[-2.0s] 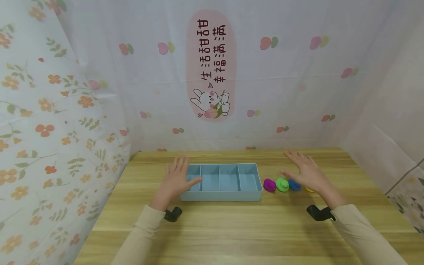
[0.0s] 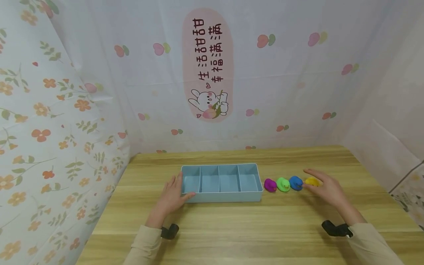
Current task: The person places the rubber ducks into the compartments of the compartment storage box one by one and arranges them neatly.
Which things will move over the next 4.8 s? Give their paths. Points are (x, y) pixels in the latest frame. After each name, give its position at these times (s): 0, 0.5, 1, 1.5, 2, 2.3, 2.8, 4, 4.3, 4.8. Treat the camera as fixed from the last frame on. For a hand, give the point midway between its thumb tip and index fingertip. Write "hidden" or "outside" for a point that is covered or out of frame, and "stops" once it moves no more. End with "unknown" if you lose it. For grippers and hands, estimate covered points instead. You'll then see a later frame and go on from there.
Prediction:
yellow rubber duck: (312, 183) (312, 183) (312, 183) (311, 184) (311, 185) (313, 184) (314, 181) (303, 175) (300, 174) (292, 173)
right hand: (307, 178) (313, 182) (316, 183) (316, 185) (317, 186) (319, 185) (320, 183) (310, 174) (307, 173) (299, 170)

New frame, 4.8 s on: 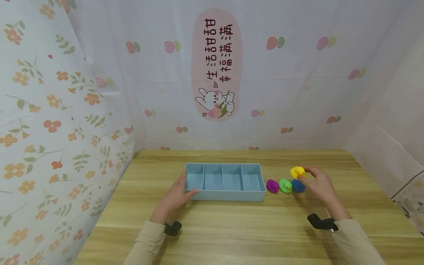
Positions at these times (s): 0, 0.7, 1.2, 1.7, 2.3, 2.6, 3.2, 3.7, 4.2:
yellow rubber duck: (297, 173) (288, 172) (279, 171) (274, 172) (266, 172) (262, 173) (254, 174) (245, 173) (235, 174)
right hand: (303, 172) (293, 172) (285, 171) (279, 172) (271, 172) (267, 173) (258, 175) (249, 173) (239, 174)

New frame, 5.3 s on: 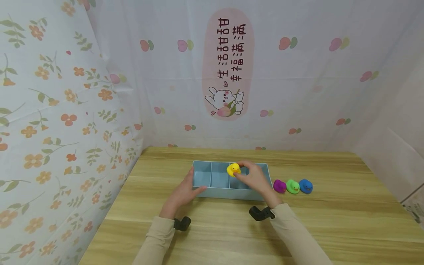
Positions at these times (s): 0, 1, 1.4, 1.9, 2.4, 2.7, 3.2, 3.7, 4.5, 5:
yellow rubber duck: (233, 170) (218, 169) (209, 169) (202, 172) (200, 175) (199, 176) stops
right hand: (237, 170) (221, 168) (212, 168) (204, 172) (202, 175) (201, 176) (201, 176) (202, 178) (204, 176) (204, 174)

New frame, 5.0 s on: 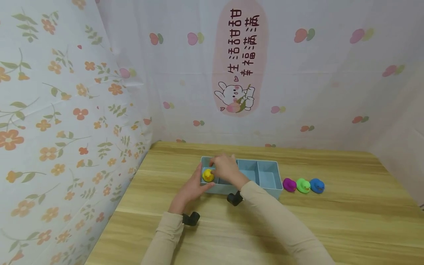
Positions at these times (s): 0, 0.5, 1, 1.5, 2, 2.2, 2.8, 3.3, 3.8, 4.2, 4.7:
right hand: (213, 170) (219, 170) (229, 168) (240, 167) (249, 166) (253, 165) (261, 167) (272, 167) (285, 168) (297, 169) (309, 172)

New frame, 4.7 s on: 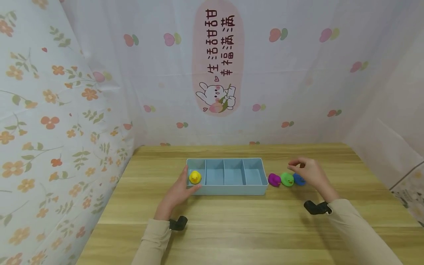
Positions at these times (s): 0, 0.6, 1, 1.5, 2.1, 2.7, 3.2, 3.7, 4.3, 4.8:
blue rubber duck: (299, 180) (299, 180) (299, 180) (300, 178) (299, 178) (300, 178) (301, 174) (298, 171) (289, 168) (283, 167)
right hand: (292, 167) (301, 169) (303, 172) (300, 178) (302, 178) (305, 177) (305, 173) (302, 171) (294, 168) (288, 167)

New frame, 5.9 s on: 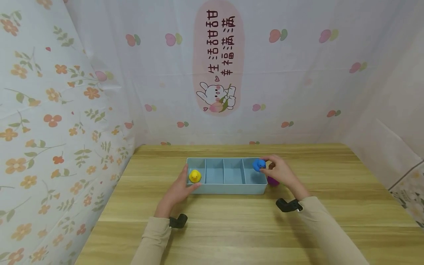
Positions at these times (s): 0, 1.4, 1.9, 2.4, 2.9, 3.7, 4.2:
blue rubber duck: (259, 165) (238, 165) (229, 164) (218, 167) (214, 172) (213, 176) (212, 177)
right hand: (263, 166) (241, 166) (232, 165) (221, 168) (216, 173) (216, 176) (216, 178)

